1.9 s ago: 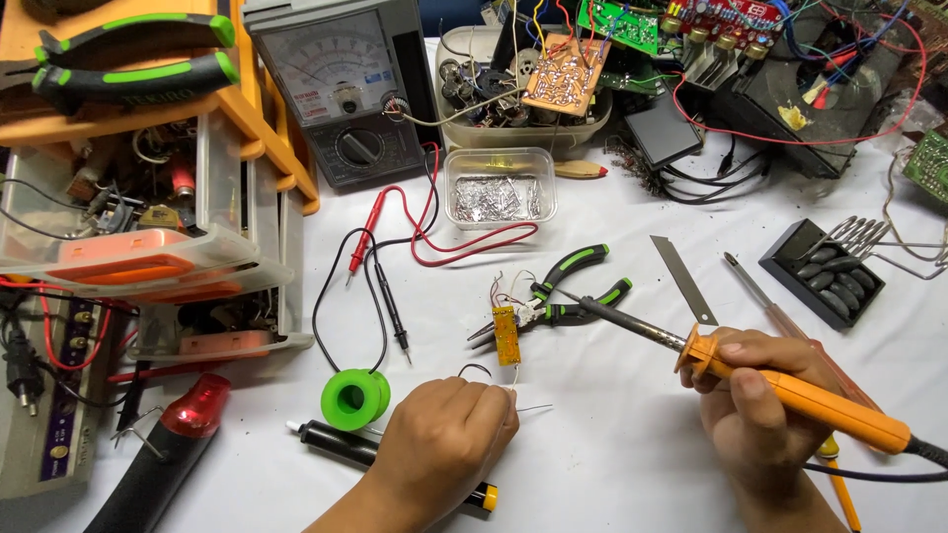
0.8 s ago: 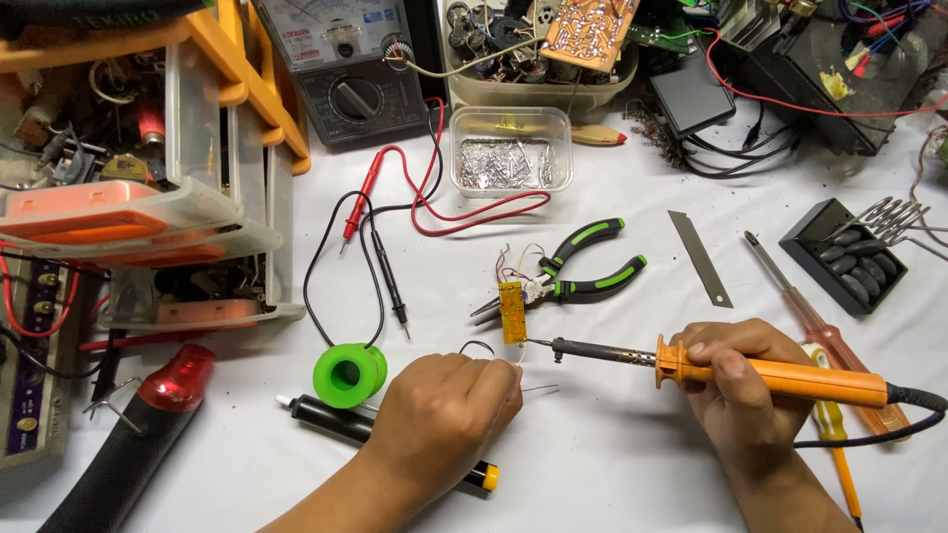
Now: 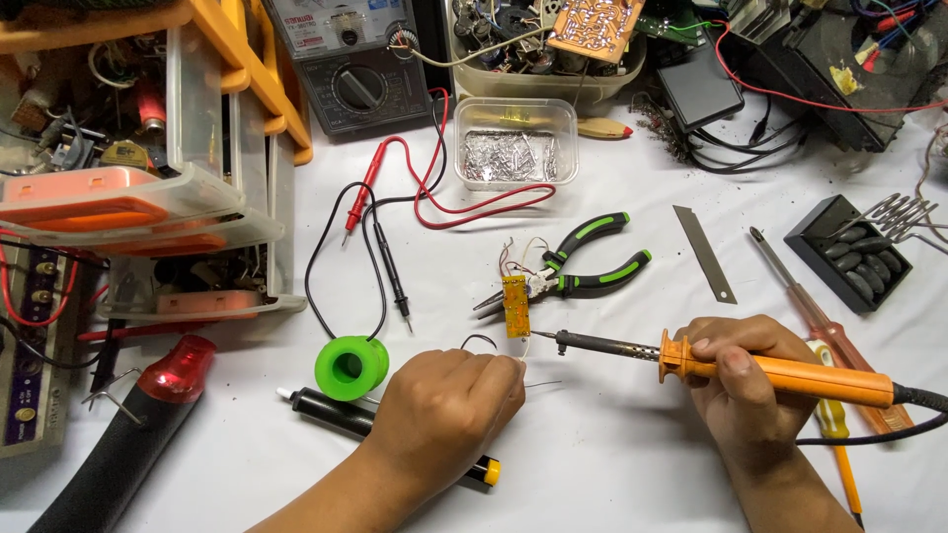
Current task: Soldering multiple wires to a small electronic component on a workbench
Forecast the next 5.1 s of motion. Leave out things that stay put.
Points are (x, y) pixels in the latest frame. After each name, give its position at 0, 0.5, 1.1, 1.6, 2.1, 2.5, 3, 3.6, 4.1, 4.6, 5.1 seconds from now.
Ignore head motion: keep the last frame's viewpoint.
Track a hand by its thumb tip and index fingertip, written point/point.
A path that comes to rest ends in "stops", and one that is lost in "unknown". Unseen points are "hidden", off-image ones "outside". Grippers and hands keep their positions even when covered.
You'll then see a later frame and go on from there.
right hand: (729, 353)/(707, 356) (726, 355)/(706, 358) (721, 354)/(702, 359) (722, 353)/(699, 356) (720, 353)/(699, 356) (720, 354)/(697, 355) (720, 352)/(700, 356) (730, 356)/(708, 357) (735, 355)/(712, 356) (742, 355)/(719, 356) (750, 355)/(725, 356)

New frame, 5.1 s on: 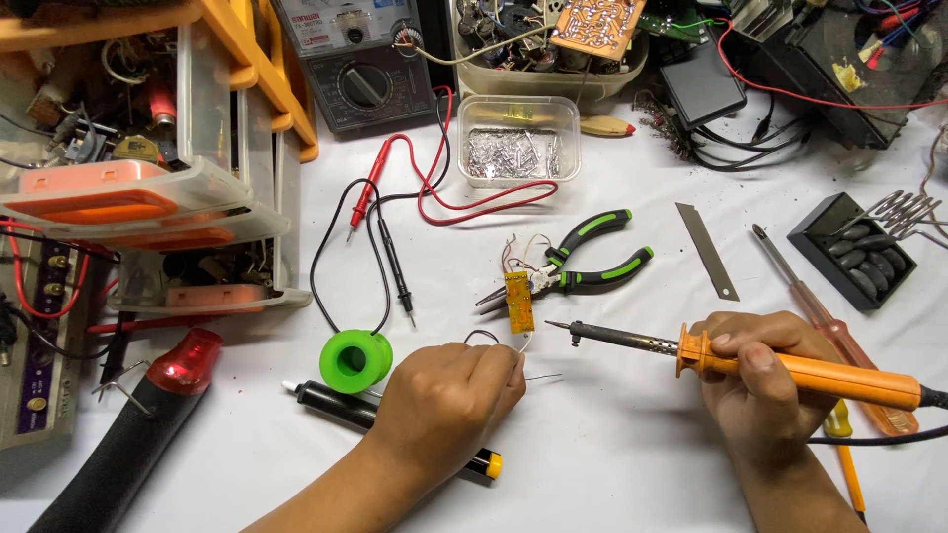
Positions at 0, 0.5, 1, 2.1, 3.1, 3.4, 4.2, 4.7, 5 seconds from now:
orange soldering iron: (717, 357) (725, 360) (738, 360) (795, 331) stops
short black wire: (481, 332) (481, 332) (481, 332) (481, 332) (474, 323) (471, 329) (459, 346) (467, 372) (469, 395)
short white wire: (526, 345) (526, 347) (514, 361) stops
left hand: (504, 354)/(486, 388) (514, 355)/(489, 388) (508, 376)/(507, 361) (415, 346)/(440, 332) (432, 385)/(442, 401) (453, 378)/(460, 372) (461, 370)/(463, 331) (463, 383)/(466, 381) (467, 403)/(463, 404)
right hand: (751, 350)/(726, 351) (761, 354)/(736, 356) (776, 352)/(746, 359) (851, 323)/(814, 322) stops

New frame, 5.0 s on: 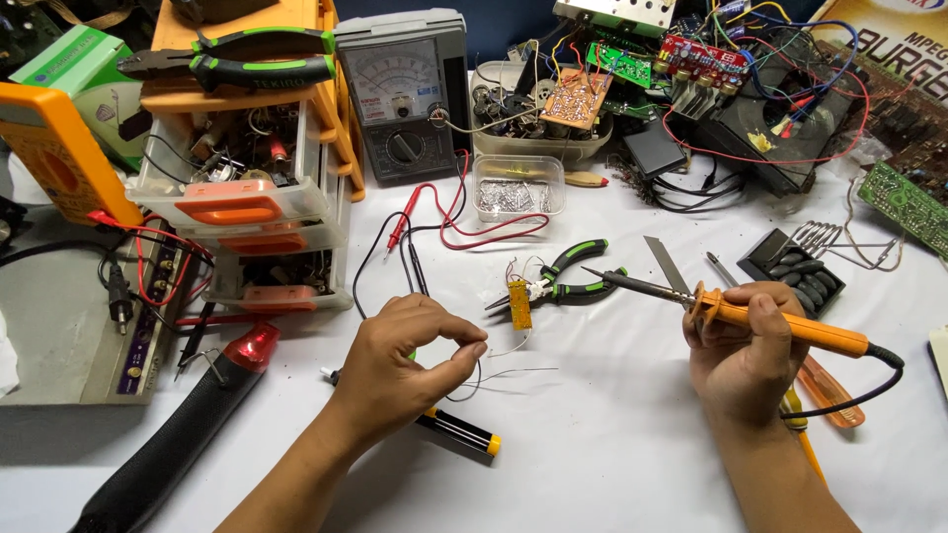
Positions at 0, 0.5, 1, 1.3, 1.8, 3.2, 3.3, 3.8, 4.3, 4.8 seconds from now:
short black wire: (480, 376) (477, 379) (479, 358) (477, 347) (476, 344) (445, 355) (450, 357) (454, 337) (475, 313) (482, 311)
left hand: (482, 348)/(479, 347) (472, 342)/(469, 349) (476, 330)/(451, 312) (478, 333)/(459, 339) (465, 339)/(490, 323) (460, 317)/(466, 309) (460, 318)/(467, 312) (465, 325)/(481, 312) (473, 335)/(488, 325) (481, 344)/(493, 329)

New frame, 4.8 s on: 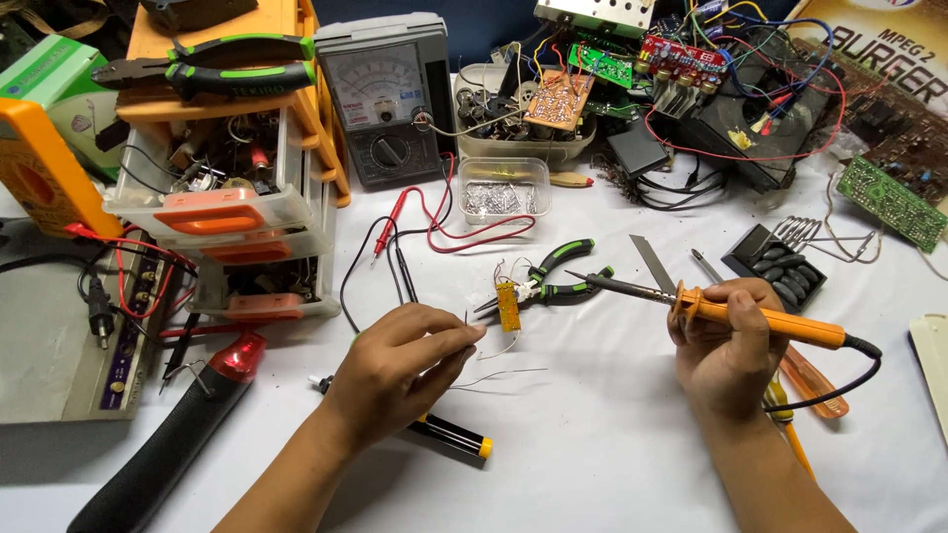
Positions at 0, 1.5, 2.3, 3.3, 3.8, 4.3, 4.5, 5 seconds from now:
short black wire: (467, 317) (491, 371) (496, 399) (508, 382) (524, 404) (545, 417) (543, 418) (491, 352)
left hand: (468, 349)/(479, 334) (481, 367)/(482, 366) (489, 377)/(495, 381) (482, 361)/(499, 360) (494, 385)/(517, 378) (519, 403)/(541, 395) (526, 400)/(539, 396) (470, 340)/(479, 332)

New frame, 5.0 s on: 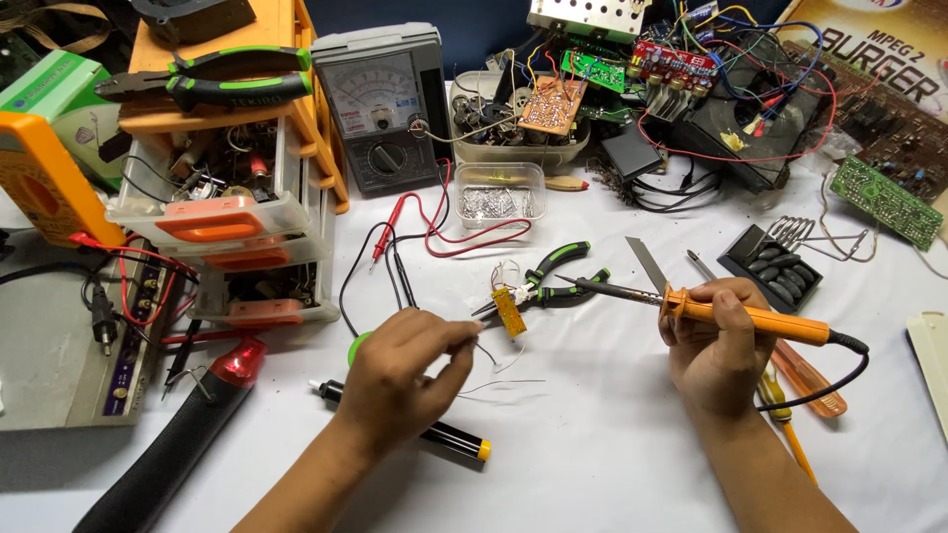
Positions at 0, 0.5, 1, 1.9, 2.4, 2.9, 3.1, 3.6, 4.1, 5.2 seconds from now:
short black wire: (487, 352) (506, 303) (521, 263) (480, 268) (506, 358) (511, 367) (510, 366) (510, 364) (525, 399) (528, 462)
thin silver solder wire: (504, 381) (504, 381) (504, 381) (504, 381) (504, 381) (504, 381) (504, 381) (504, 381) (504, 381) (490, 345)
left hand: (466, 341)/(475, 333) (487, 342)/(493, 279) (513, 340)/(536, 272) (482, 318)/(499, 281) (485, 338)/(505, 332) (496, 350)/(512, 339) (494, 350)/(513, 334) (497, 351)/(511, 332) (523, 373)/(524, 369) (476, 342)/(467, 354)
right hand: (720, 295)/(700, 302) (725, 296)/(705, 302) (730, 295)/(701, 301) (731, 295)/(713, 301) (719, 295)/(703, 302) (721, 300)/(700, 306) (718, 302)/(700, 309) (704, 305)/(685, 313) stops

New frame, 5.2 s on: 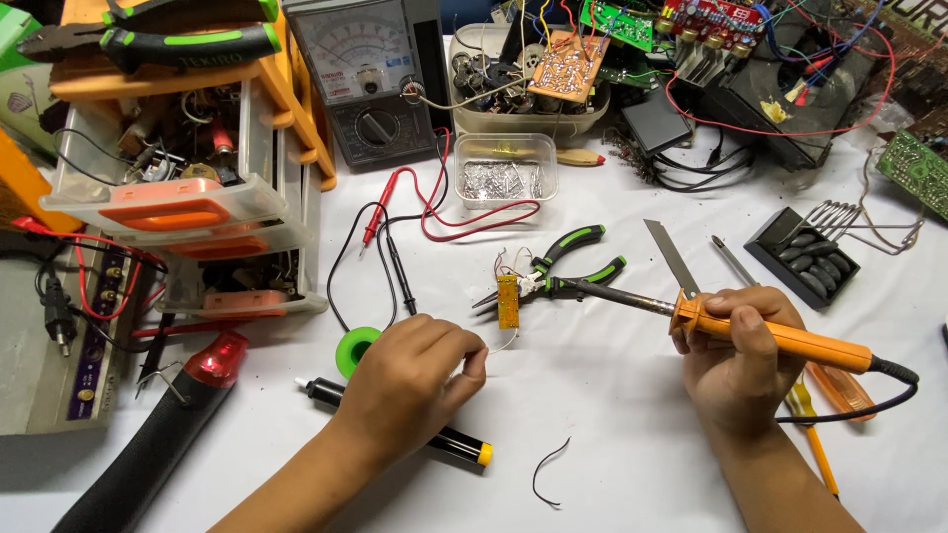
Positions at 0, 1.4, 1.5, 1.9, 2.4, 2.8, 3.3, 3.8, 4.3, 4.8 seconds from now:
orange soldering iron: (708, 323) (651, 344) (651, 344) (648, 344) (648, 344) (647, 343) (648, 344) (657, 344) (663, 317) (664, 336)
left hand: (477, 346)/(468, 359) (455, 342)/(448, 369) stops
right hand: (740, 313)/(719, 319) (675, 327)/(655, 340) (675, 327)/(655, 340) (673, 327)/(653, 339) (673, 326)/(653, 339) (671, 329)/(651, 339) (672, 329)/(650, 339) (683, 331)/(663, 339) (680, 331)/(673, 311) (686, 347)/(680, 326)

